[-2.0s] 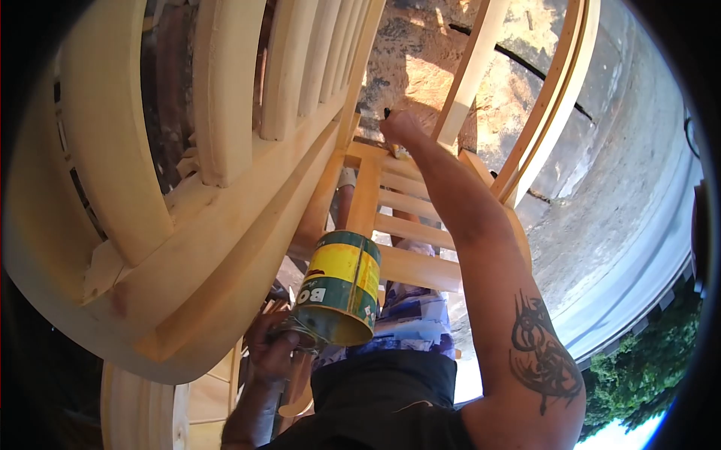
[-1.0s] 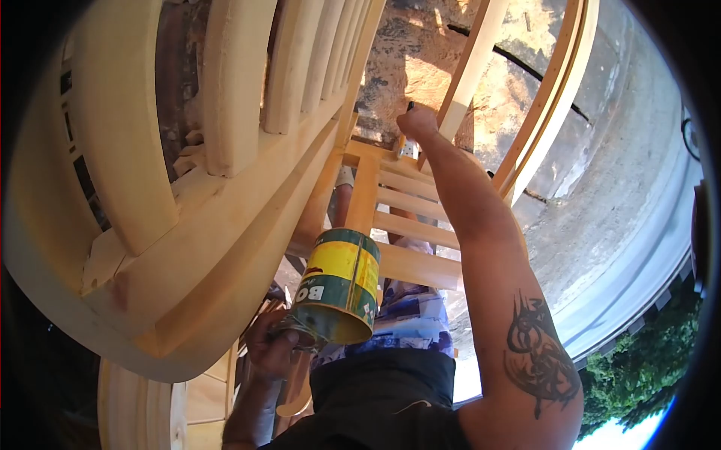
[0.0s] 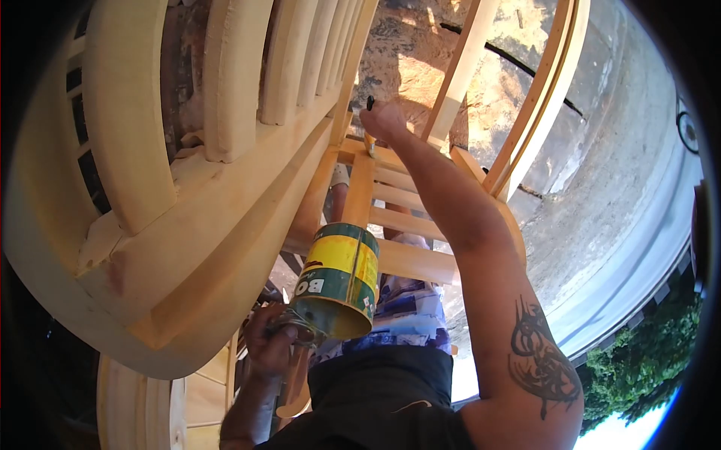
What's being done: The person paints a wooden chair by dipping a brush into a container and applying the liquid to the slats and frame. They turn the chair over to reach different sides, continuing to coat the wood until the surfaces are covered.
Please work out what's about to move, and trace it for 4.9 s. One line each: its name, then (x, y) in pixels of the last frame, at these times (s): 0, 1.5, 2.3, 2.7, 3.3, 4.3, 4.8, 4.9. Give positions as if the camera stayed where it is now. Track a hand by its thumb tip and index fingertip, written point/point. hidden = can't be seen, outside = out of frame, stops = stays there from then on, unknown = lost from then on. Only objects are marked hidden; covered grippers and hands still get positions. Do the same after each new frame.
green and yellow paint can with handle: (336, 281) (346, 275) (370, 257) (381, 248) (393, 230) (417, 198) (441, 180) (436, 179)
paintbrush with yellow and black handle: (371, 128) (454, 156) (456, 158) (456, 159) (448, 150) (562, 180) (463, 205) (485, 206)
left hand: (288, 332)/(284, 311) (295, 325)/(292, 300) (314, 312)/(314, 287) (326, 302)/(327, 278) (346, 288)/(343, 262) (375, 247)/(374, 222) (401, 228)/(401, 203) (396, 223)/(394, 198)
right hand: (367, 115)/(371, 114) (457, 153)/(456, 149) (465, 146)/(463, 158) (461, 147)/(461, 156) (453, 139)/(452, 144) (592, 183)/(585, 178) (469, 234)/(468, 216) (490, 235)/(499, 217)

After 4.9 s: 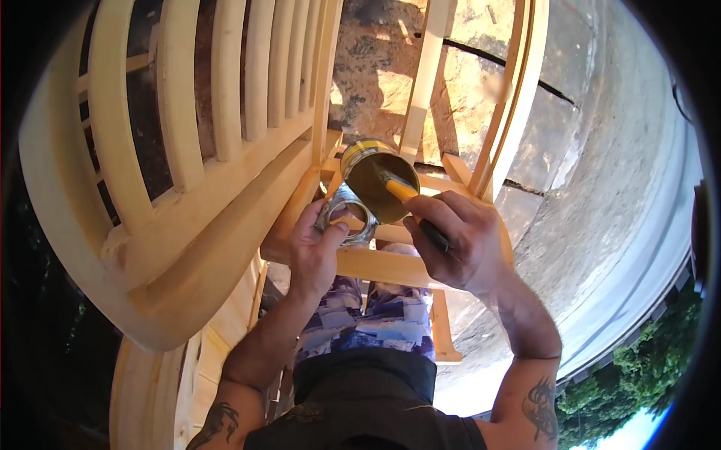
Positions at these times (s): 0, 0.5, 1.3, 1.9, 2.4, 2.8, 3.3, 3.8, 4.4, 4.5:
green and yellow paint can with handle: (377, 180) (380, 180) (364, 189) (354, 191) (357, 190) (359, 189) (356, 191) (359, 192) (366, 195) (368, 195)
paintbrush with yellow and black handle: (406, 196) (472, 203) (480, 161) (466, 159) (438, 164) (452, 167) (467, 158) (449, 159) (455, 170) (458, 164)
left hand: (342, 224)/(341, 202) (347, 219)/(347, 199) (329, 231)/(327, 208) (319, 234)/(313, 205) (325, 233)/(318, 203) (324, 233)/(318, 203) (322, 233)/(323, 212) (324, 235)/(322, 212) (329, 235)/(329, 213) (331, 237)/(330, 215)
right hand: (419, 224)/(418, 203) (494, 216)/(499, 202) (476, 149)/(482, 153) (456, 148)/(459, 149) (447, 148)/(446, 160) (448, 153)/(452, 153) (458, 150)/(460, 151) (454, 150)/(456, 153) (458, 164)/(459, 162) (459, 151)/(465, 151)

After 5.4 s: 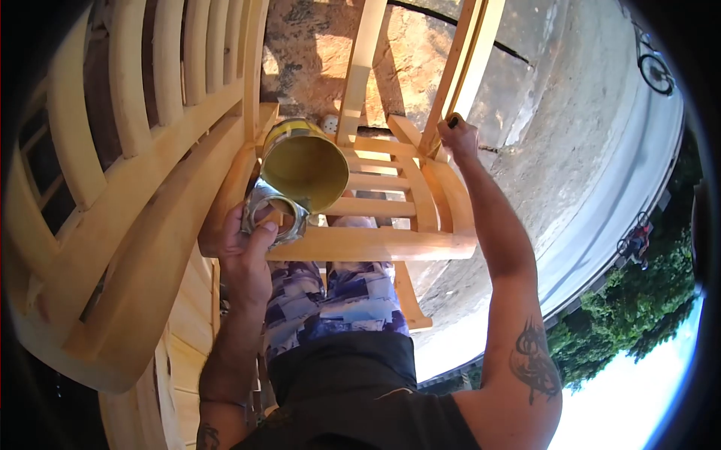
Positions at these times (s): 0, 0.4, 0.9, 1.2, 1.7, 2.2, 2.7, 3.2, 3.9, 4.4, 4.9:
green and yellow paint can with handle: (304, 169) (302, 169) (295, 168) (298, 169) (291, 170) (287, 172) (288, 182) (285, 190) (296, 190) (317, 188) (306, 185)
paintbrush with yellow and black handle: (445, 137) (439, 138) (432, 148) (473, 73) (453, 131) (438, 162) (426, 141) (414, 127) (438, 141) (431, 154) (420, 146)
left hand: (266, 224)/(262, 198) (262, 225)/(259, 199) (260, 222)/(256, 196) (263, 227)/(259, 202) (256, 228)/(252, 202) (254, 232)/(249, 205) (259, 246)/(254, 219) (256, 254)/(248, 219) (260, 248)/(253, 217) (277, 241)/(272, 212) (267, 240)/(263, 212)
right hand: (441, 122)/(446, 125) (434, 119)/(445, 123) (424, 129)/(437, 127) (464, 57)/(474, 63) (449, 112)/(453, 112) (433, 157)/(438, 155) (414, 134)/(425, 130) (413, 114)/(418, 120) (441, 132)/(443, 136) (430, 153)/(433, 150) (420, 145)/(426, 142)

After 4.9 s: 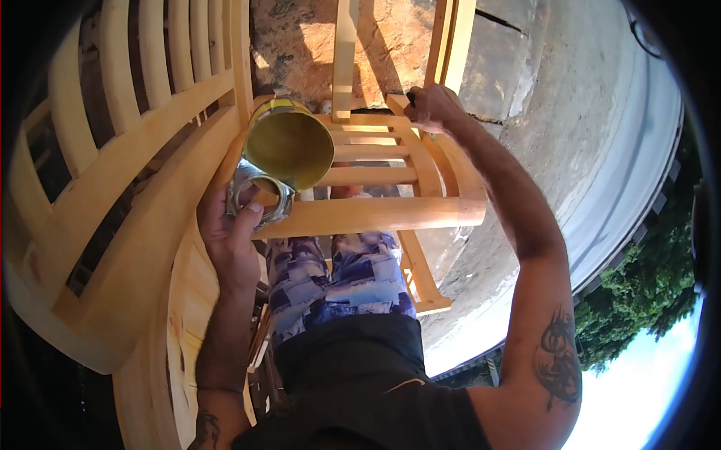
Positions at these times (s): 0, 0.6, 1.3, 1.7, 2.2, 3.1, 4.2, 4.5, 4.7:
paintbrush with yellow and black handle: (412, 110) (434, 119) (438, 156) (449, 145) (419, 115) (448, 176) (430, 153) (461, 178) (429, 135)
left hand: (252, 205)/(248, 178) (245, 210)/(234, 174) (247, 210)/(234, 176) (247, 215)/(236, 181) (250, 213)/(242, 182) (254, 200)/(248, 170) (251, 206)/(248, 181) (247, 207)/(244, 181) (246, 206)/(239, 178)
right hand: (412, 109)/(418, 107) (444, 121)/(442, 114) (439, 152)/(440, 150) (443, 137)/(445, 139) (413, 104)/(418, 111) (456, 173)/(460, 173) (436, 155)/(446, 157) (465, 167)/(471, 168) (433, 118)/(431, 120)

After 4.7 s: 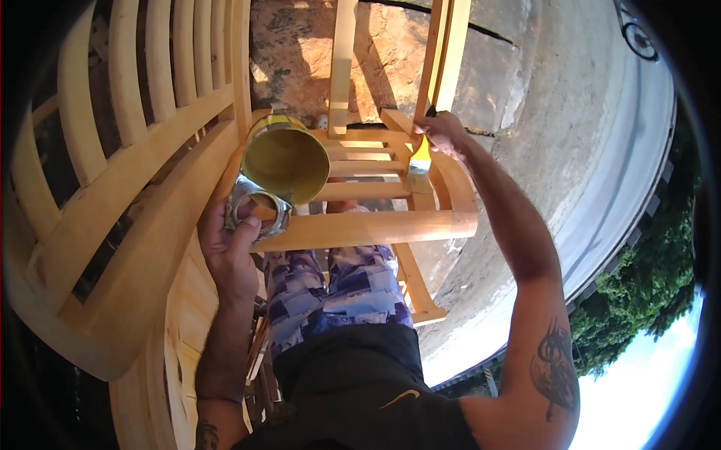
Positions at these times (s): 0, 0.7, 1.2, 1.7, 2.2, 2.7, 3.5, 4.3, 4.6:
green and yellow paint can with handle: (285, 161) (283, 162) (282, 162) (268, 167) (255, 193) (290, 220) (301, 247) (248, 259) (230, 259)
paintbrush with yellow and black handle: (422, 150) (422, 161) (420, 160) (458, 198) (358, 246) (315, 261) (444, 308) (430, 213) (391, 148)
left hand: (249, 220)/(242, 192) (246, 219)/(242, 195) (246, 220)/(241, 192) (232, 228)/(228, 199) (233, 250)/(227, 225) (269, 275)/(264, 250) (267, 305)/(260, 272) (227, 316)/(221, 293) (212, 313)/(203, 288)
right hand: (426, 134)/(424, 135) (430, 158)/(432, 161) (428, 163)/(429, 161) (469, 191)/(473, 199) (393, 274)/(390, 247) (333, 283)/(322, 273) (470, 329)/(479, 317) (485, 219)/(470, 194) (422, 131)/(412, 131)

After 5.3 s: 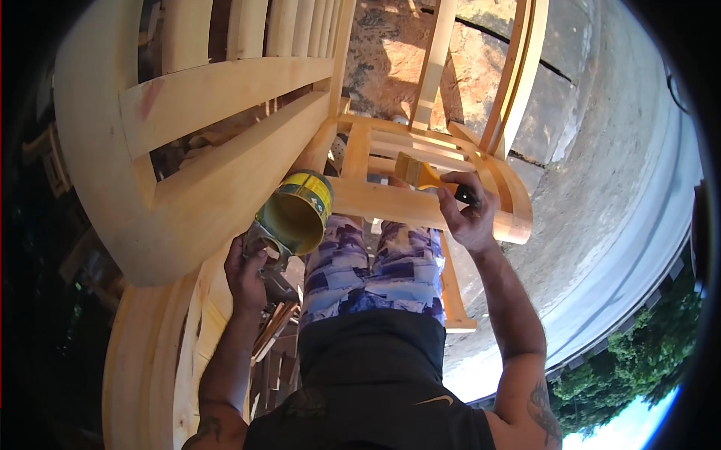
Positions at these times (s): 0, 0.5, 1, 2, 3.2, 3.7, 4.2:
paintbrush with yellow and black handle: (434, 181) (409, 182) (433, 169) (453, 177) (480, 178) (474, 178) (464, 176)
left hand: (260, 254)/(258, 233) (266, 250)/(265, 226) (268, 250)/(267, 224) (266, 249)/(263, 221) (266, 245)/(265, 222) (268, 246)/(268, 224) (271, 244)/(272, 221)
right hand: (442, 190)/(446, 179) (419, 197)/(423, 185) (448, 177)/(447, 167) (467, 180)/(466, 171) (472, 172)/(486, 176) (465, 171)/(480, 174) (456, 174)/(471, 176)

